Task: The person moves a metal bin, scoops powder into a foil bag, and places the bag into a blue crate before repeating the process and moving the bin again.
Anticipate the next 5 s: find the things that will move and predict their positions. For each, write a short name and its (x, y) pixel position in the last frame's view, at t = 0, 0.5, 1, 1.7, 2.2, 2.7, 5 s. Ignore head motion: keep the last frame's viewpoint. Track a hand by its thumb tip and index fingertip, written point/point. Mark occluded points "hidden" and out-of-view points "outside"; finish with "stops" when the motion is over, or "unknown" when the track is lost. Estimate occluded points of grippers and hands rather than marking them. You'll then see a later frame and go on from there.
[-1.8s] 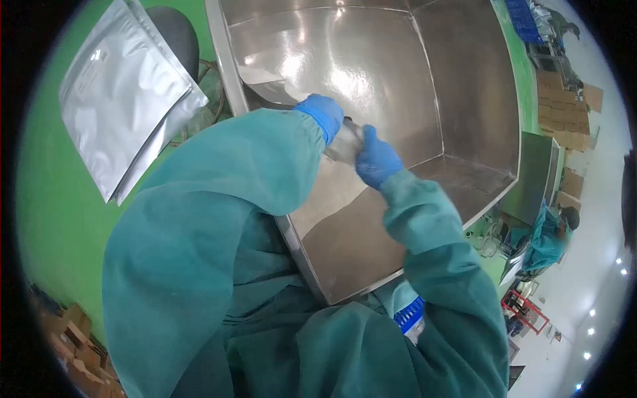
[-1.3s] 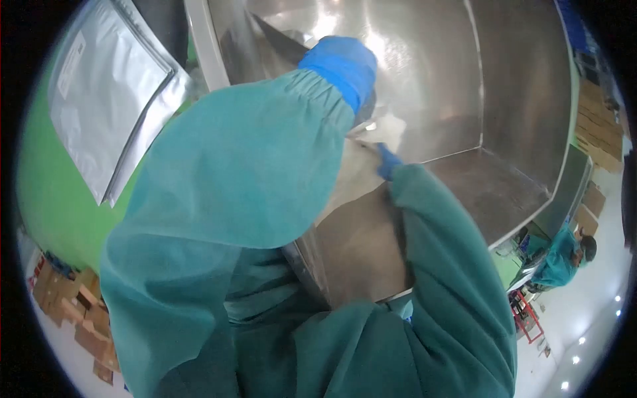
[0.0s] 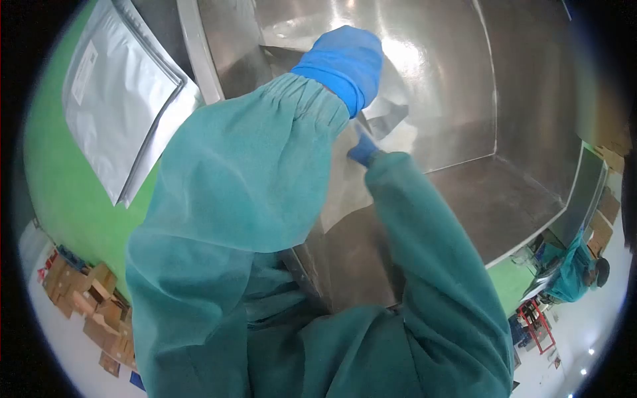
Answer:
metal scoop: (360, 132) (402, 166) (445, 151) (351, 157) stops
silver foil bag: (386, 99) (393, 99) (400, 127) (447, 168) (474, 348) (489, 378) (477, 328)
left hand: (350, 67)/(351, 60) (371, 87)/(376, 81) (372, 114)/(381, 100) (353, 261)/(382, 263) outside outside unknown
right hand: (354, 147)/(359, 130) (356, 166)/(342, 149) (457, 217)/(482, 182) (509, 241)/(508, 237) (498, 378)/(494, 373) (501, 394)/outside unknown

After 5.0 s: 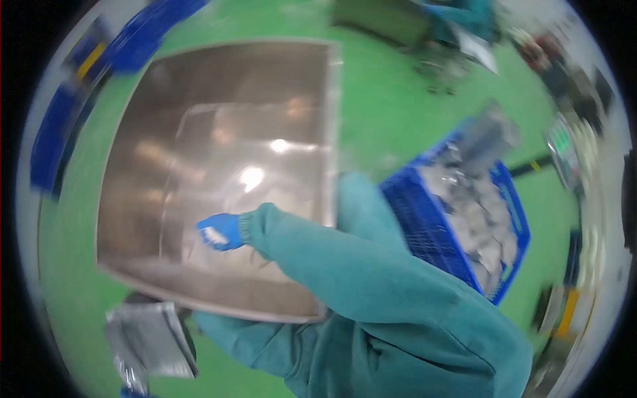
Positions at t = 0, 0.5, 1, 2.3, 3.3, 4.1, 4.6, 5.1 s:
metal scoop: (262, 258) (262, 258) (262, 258) (226, 243) (229, 223) (309, 253) (240, 223) (304, 231)
silver foil bag: hidden (142, 191) (166, 225) (159, 241) (235, 241) (239, 235) (245, 240) (235, 228)

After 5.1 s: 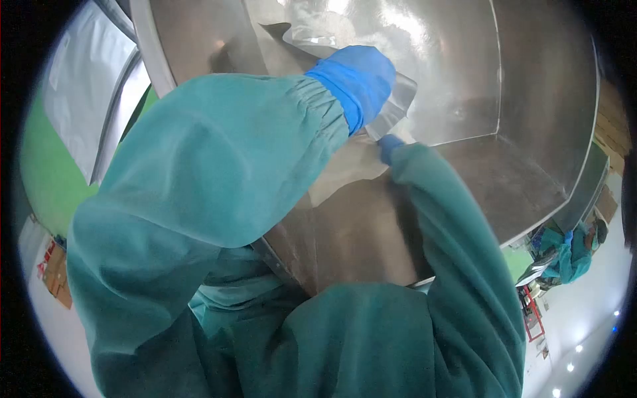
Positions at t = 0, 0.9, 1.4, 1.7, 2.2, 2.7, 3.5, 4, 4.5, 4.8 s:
metal scoop: (366, 138) (419, 137) (342, 157) stops
silver foil bag: (393, 104) (381, 150) (392, 109) (437, 200) (453, 358) (463, 393) (457, 326) stops
silver foil bag: (88, 90) (88, 90) (88, 90) (88, 90) (88, 90) (88, 90) (88, 90) (75, 89) (60, 90) (68, 84)
left hand: (360, 86)/(366, 84) (374, 128)/(379, 117) (364, 70)/(392, 54) (293, 338)/(334, 342) outside outside/(485, 397) (469, 358)/(474, 354) (572, 59)/(578, 47) (82, 157)/(84, 163) (90, 153)/(87, 152)
right hand: (376, 148)/(374, 134) (426, 200)/(449, 173) (442, 149)/(453, 138) (515, 254)/(515, 243) (481, 374)/(489, 364) outside/(473, 397) (470, 339)/(468, 339) (469, 339)/(475, 333) (384, 163)/(382, 149) (314, 109)/(317, 100)

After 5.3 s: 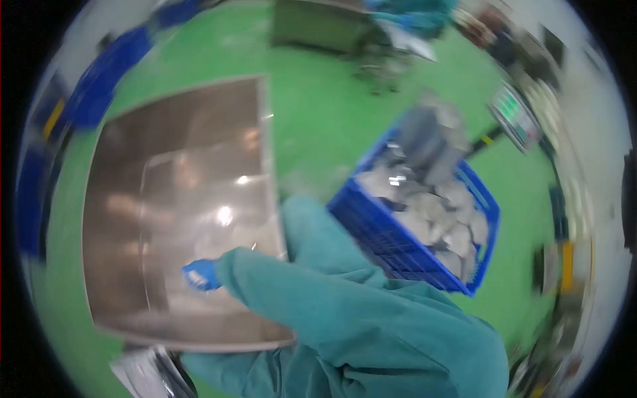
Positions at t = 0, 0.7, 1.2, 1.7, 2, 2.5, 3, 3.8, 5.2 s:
metal scoop: (252, 291) (252, 291) (252, 291) (252, 291) (260, 290) (209, 295) (165, 296) (272, 291) (204, 262)
silver foil bag: (144, 373) (109, 280) (141, 261) (126, 297) (128, 317) (123, 316) (118, 310) (146, 289) (147, 291)
left hand: outside (116, 310)/(115, 308) (137, 294)/(137, 292) (137, 307)/(129, 300) (132, 314)/(125, 307) (128, 312)/(121, 309) (127, 316)/(123, 313) (152, 295)/(147, 286) (151, 301)/(150, 296)
right hand: (188, 280)/(195, 284) (481, 120)/(473, 118) (443, 102)/(438, 98) (223, 280)/(223, 263) (262, 275)/(260, 269) (196, 281)/(205, 275) (174, 284)/(167, 288) (272, 273)/(265, 281) (209, 252)/(202, 261)

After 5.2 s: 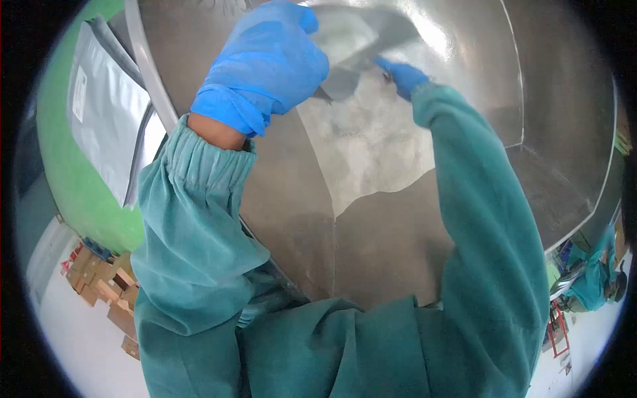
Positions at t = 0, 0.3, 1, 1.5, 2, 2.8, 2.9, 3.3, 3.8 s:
metal scoop: (378, 73) (379, 174) (368, 217) (398, 147) (466, 100) (446, 102) stops
silver foil bag: (353, 42) (358, 129) (366, 142) (304, 99) (290, 44) (214, 32) (201, 34) (110, 51) (83, 91)
left hand: (299, 36)/(313, 25) (313, 71)/(320, 72) (334, 117)/(369, 96) (373, 131)/(375, 116) (206, 42)/(218, 4) (92, 60)/(118, 14) (78, 59)/(108, 14) unknown
right hand: (395, 78)/(377, 66) (407, 168)/(392, 154) (403, 224)/(385, 207) (444, 162)/(451, 141) (475, 123)/(483, 114) (337, 98)/(336, 70) (326, 47)/(335, 21) (266, 79)/(266, 62) (276, 158)/(263, 143)

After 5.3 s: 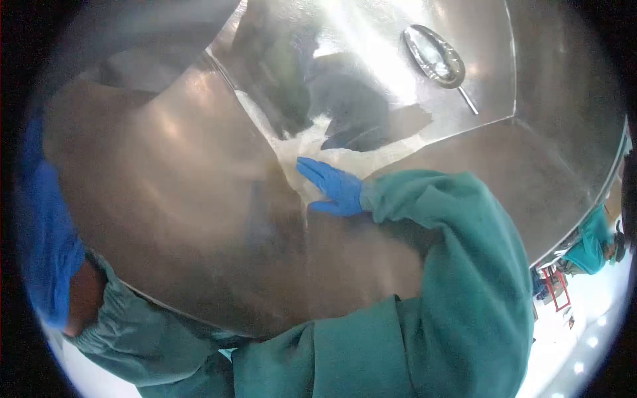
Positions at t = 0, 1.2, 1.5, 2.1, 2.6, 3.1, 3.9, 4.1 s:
metal scoop: (435, 58) (422, 49) (306, 121) (360, 147) (476, 134) (500, 104) (390, 118) (380, 119)
silver foil bag: (134, 45) (83, 162) (200, 68) (316, 32) (430, 55) (442, 97) (428, 38) (427, 38)
left hand: (119, 85)/(114, 39) (64, 214)/(49, 199) (84, 150)/(74, 131) outside (397, 30)/(411, 15) (416, 79)/(421, 64) (380, 30)/(384, 1) (383, 42)/(384, 28)
right hand: (319, 199)/(307, 166) (427, 77)/(428, 68) (336, 113)/(306, 104) (376, 140)/(359, 136) (483, 165)/(451, 136) (533, 142)/(539, 117) (406, 113)/(391, 105) (395, 126)/(388, 119)

